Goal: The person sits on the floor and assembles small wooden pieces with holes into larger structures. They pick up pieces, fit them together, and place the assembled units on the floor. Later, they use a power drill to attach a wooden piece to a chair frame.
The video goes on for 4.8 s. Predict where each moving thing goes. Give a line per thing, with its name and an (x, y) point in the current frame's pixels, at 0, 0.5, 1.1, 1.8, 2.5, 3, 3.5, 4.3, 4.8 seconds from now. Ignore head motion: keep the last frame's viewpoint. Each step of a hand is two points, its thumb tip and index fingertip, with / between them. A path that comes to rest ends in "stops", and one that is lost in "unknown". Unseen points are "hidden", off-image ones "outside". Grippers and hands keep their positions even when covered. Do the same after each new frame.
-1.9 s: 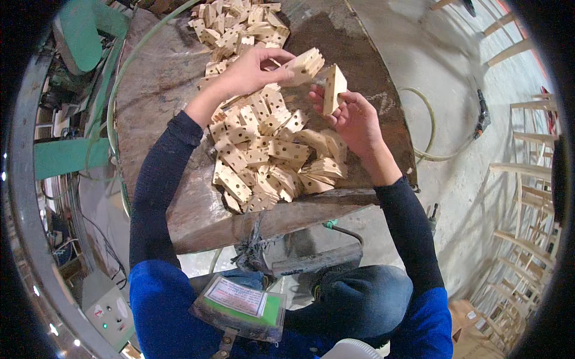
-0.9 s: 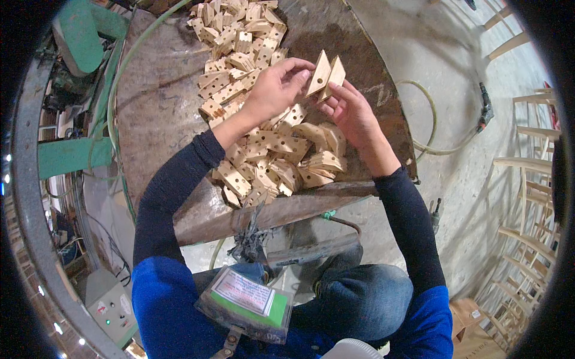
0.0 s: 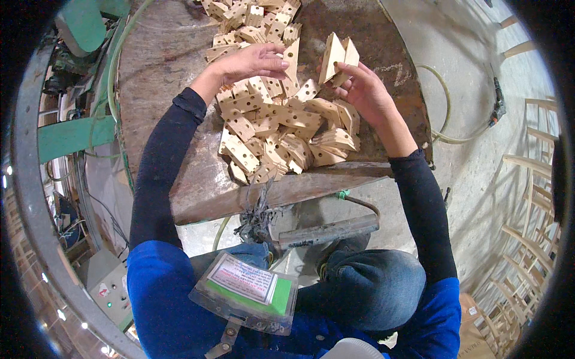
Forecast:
angled wooden block with holes: (349, 58) (353, 55) (352, 53) (356, 52) (362, 53) (359, 52) (361, 52) (356, 54) (349, 60)
angled wooden block with holes: (332, 58) (335, 54) (335, 53) (337, 51) (344, 51) (341, 48) (343, 50) (339, 51) (329, 58)
angled wooden block with holes: (291, 59) (286, 75) stops
angled wooden block with holes: (306, 92) (306, 92) (301, 46) (259, 23) (301, 58) (262, 26) (271, 43) (240, 34) (285, 59)
left hand: (285, 61)/(287, 59) (295, 97)/(291, 86) (298, 63)/(291, 43) (266, 26)/(272, 29) (294, 56)/(304, 66) (257, 29)/(276, 28) (263, 38)/(280, 45) (230, 35)/(238, 50) (281, 47)/(285, 55)
right hand: (343, 65)/(337, 58) (347, 60)/(339, 56) (347, 59)/(342, 54) (346, 59)/(338, 54) (353, 58)/(344, 54) (352, 56)/(343, 53) (353, 59)/(346, 53) (351, 58)/(341, 54) (347, 64)/(333, 62)

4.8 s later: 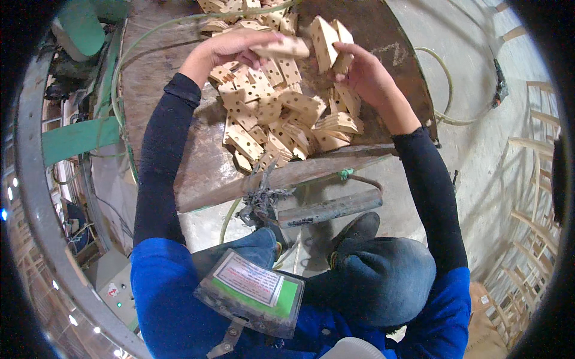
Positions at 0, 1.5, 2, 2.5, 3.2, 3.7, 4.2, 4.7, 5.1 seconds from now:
angled wooden block with holes: (343, 43) (350, 39) (352, 45) (355, 47) (351, 39) (355, 45) (366, 46) (369, 47) (372, 46)
angled wooden block with holes: (323, 43) (331, 41) (333, 48) (337, 49) (331, 42) (337, 41) (347, 43) (351, 44) (354, 43)
angled wooden block with holes: (280, 48) (285, 71) (279, 82) stops
angled wooden block with holes: hidden hidden hidden (262, 7) (300, 45) (317, 46) (328, 49) (334, 53) (335, 50)
left hand: (276, 36)/(280, 44) (285, 65)/(283, 69) outside (246, 7)/outside (292, 36)/(296, 19) (321, 60)/(316, 23) (309, 74)/(324, 34) (291, 10)/(279, 6) outside
right hand: (341, 47)/(327, 47) (344, 47)/(336, 46) (348, 51)/(337, 50) (351, 51)/(338, 49) (346, 46)/(336, 44) (339, 47)/(331, 40) (338, 50)/(339, 46) (344, 46)/(346, 45) (347, 45)/(347, 44)

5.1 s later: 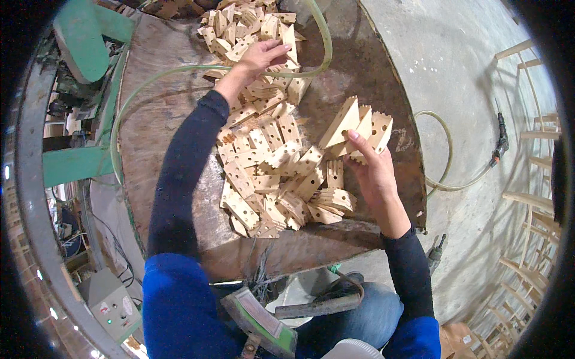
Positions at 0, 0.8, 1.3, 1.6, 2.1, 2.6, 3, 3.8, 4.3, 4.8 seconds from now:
angled wooden block with holes: (379, 134) (371, 134) (371, 137) (369, 134) (386, 135) hidden hidden (346, 144) (361, 137) (381, 138)
angled wooden block with holes: (361, 128) (351, 131) (352, 134) (359, 135) (367, 130) hidden hidden (323, 148) (334, 141) (358, 142)
angled wooden block with holes: (341, 124) (331, 145) (330, 146) (325, 126) (423, 62) hidden hidden (413, 93) stops
angled wooden block with holes: (289, 43) (318, 116) (316, 123) (308, 116) (398, 42) hidden hidden (412, 85) stops
angled wooden block with holes: hidden hidden hidden hidden hidden hidden hidden (277, 32) (290, 101) (348, 137)
left hand: (288, 47)/(289, 48) (310, 154)/(310, 106) (308, 148)/(311, 107) (321, 145)/(310, 108) (417, 81)/(395, 33) (415, 90)/(409, 86) (455, 114)/(451, 94) (293, 37)/(282, 33) (298, 115)/(285, 88) (339, 168)/(338, 117)
right hand: (354, 134)/(353, 125) (342, 148)/(343, 122) (340, 153)/(341, 126) (328, 147)/(347, 121) (367, 126)/(362, 117) (283, 190)/(286, 163) (304, 193)/(312, 165) (333, 152)/(338, 136) (349, 145)/(326, 125) (359, 144)/(345, 125)

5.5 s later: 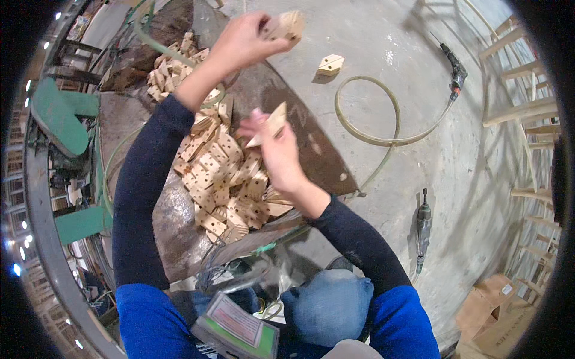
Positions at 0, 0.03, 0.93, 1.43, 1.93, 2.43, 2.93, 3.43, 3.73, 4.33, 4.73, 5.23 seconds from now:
angled wooden block with holes: (270, 125) (268, 127) (249, 132) (240, 131) (223, 140) (216, 148) (224, 132) (259, 106) (341, 79) (285, 30) (292, 36) (301, 45)
angled wooden block with holes: (287, 31) (300, 29) (311, 56) stops
angled wooden block with holes: (280, 23) (294, 21) (308, 49) stops
angled wooden block with holes: hidden hidden hidden hidden (180, 113) (208, 150) (220, 127) (249, 96) (319, 73) (308, 53) (304, 46) (301, 39)
left hand: (285, 44)/(267, 25) (295, 42)/(278, 25) (226, 48)/(241, 51) (197, 71)/(191, 77) (178, 124)/(175, 101) (201, 154)/(202, 143) (204, 141)/(211, 119) (251, 124)/(249, 88) (328, 104)/(317, 59) (301, 39)/(290, 33) (311, 45)/(305, 39) (134, 68)/(139, 61)
right hand: (254, 115)/(258, 118) (246, 121)/(252, 122) (244, 143)/(247, 132) (250, 136)/(251, 134) (238, 140)/(235, 135) (224, 152)/(220, 144) (229, 141)/(233, 120) (258, 116)/(264, 93) (344, 87)/(329, 77) (339, 140)/(342, 137) (341, 142)/(344, 141) (344, 141)/(348, 139)

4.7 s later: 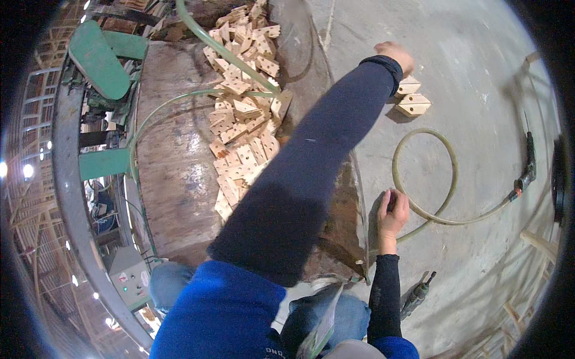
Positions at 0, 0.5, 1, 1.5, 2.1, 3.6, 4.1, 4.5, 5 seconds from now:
angled wooden block with holes: (389, 51) (395, 72) stops
angled wooden block with holes: (402, 84) (399, 65) stops
angled wooden block with holes: hidden hidden hidden (259, 119) (242, 119) (257, 180) (277, 184) (356, 130) (429, 88)
angled wooden block with holes: hidden hidden hidden hidden hidden (242, 227) (248, 229) (332, 183) (426, 90)
left hand: (410, 72)/(406, 61) (192, 32)/(200, 24) (269, 50)/(271, 45) (245, 117)/(243, 115) (226, 125)/(241, 121) (209, 195)/(240, 180) (234, 214)/(252, 183) (224, 185)/(253, 160) (226, 128)/(229, 120)
right hand: (391, 193)/(394, 193) (395, 192)/(399, 192) (404, 201)/(407, 195) (405, 194)/(410, 186) (314, 127)/(320, 117) (260, 237)/(258, 197) (246, 234)/(265, 193) (318, 176)/(369, 136) (417, 86)/(430, 78)

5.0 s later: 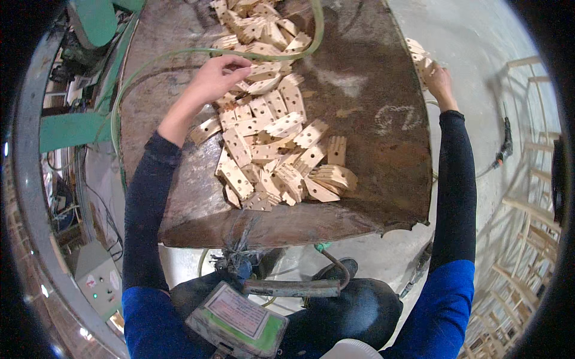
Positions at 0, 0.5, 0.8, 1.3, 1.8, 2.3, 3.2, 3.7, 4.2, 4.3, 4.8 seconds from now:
angled wooden block with holes: (337, 150) (337, 150) (341, 148) (333, 110) (353, 69) (345, 84) (371, 101) (432, 44) (418, 43) (419, 47) hidden
angled wooden block with holes: hidden hidden hidden hidden (292, 31) (261, 64) (356, 92) (425, 41) hidden hidden hidden
left hand: (247, 71)/(247, 67) (269, 85)/(267, 62) (251, 101)/(257, 87) (304, 54)/(298, 45) (291, 31)/(293, 27) (227, 50)/(264, 53) (355, 100)/(352, 68) (303, 67)/(305, 69) (250, 66)/(252, 66) (256, 51)/(255, 48) (297, 24)/(300, 24)
right hand: (421, 65)/(431, 60) (399, 66)/(402, 46) (339, 157)/(350, 142) (333, 121)/(345, 104) (364, 71)/(354, 63) (366, 81)/(342, 67) (346, 125)/(379, 79) (424, 48)/(439, 47) (414, 40)/(429, 34) (417, 27)/(431, 18) (335, 164)/(343, 148)

